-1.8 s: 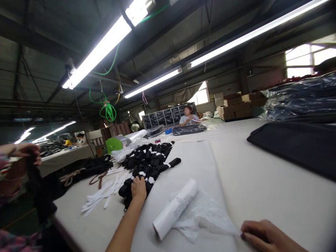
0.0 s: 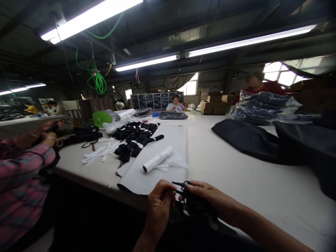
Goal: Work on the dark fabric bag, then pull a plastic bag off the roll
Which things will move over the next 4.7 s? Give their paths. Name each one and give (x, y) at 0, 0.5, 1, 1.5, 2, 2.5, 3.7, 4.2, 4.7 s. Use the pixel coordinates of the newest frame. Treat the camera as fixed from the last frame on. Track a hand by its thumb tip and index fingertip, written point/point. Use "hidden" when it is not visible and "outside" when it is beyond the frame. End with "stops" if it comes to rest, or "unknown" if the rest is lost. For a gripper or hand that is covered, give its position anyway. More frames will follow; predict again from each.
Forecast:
black strap bundle with clips: (197, 205) (204, 200) (177, 218) (158, 230) (166, 233) (193, 220) hidden hidden hidden
dark fabric bag: (210, 239) (210, 239) (203, 243) (189, 234) outside outside outside outside outside
left hand: (176, 188)/(175, 191) (162, 195)/(165, 197) (146, 250)/(147, 249) (142, 246)/(147, 244) (143, 240)/(144, 245) (174, 246)/(175, 239) outside outside outside
right hand: (186, 185)/(181, 193) (189, 195)/(195, 203) unknown

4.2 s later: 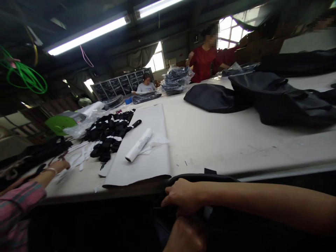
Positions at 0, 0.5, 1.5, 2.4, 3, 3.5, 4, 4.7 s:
dark fabric bag: (220, 218) (222, 212) (219, 190) hidden hidden hidden hidden hidden
white roll of plastic bags: (139, 145) (139, 145) (139, 145) (150, 141) (152, 147) (146, 151) (139, 149) (147, 145)
left hand: (205, 230)/(202, 239) (204, 223)/(200, 231) (190, 201)/(194, 207) (154, 137)/(151, 137) (153, 142)/(161, 144) (145, 143)/(153, 143) (146, 146)/(143, 143) (151, 147)/(147, 145)
right hand: (179, 216)/(162, 206) (249, 216)/(233, 214) unknown

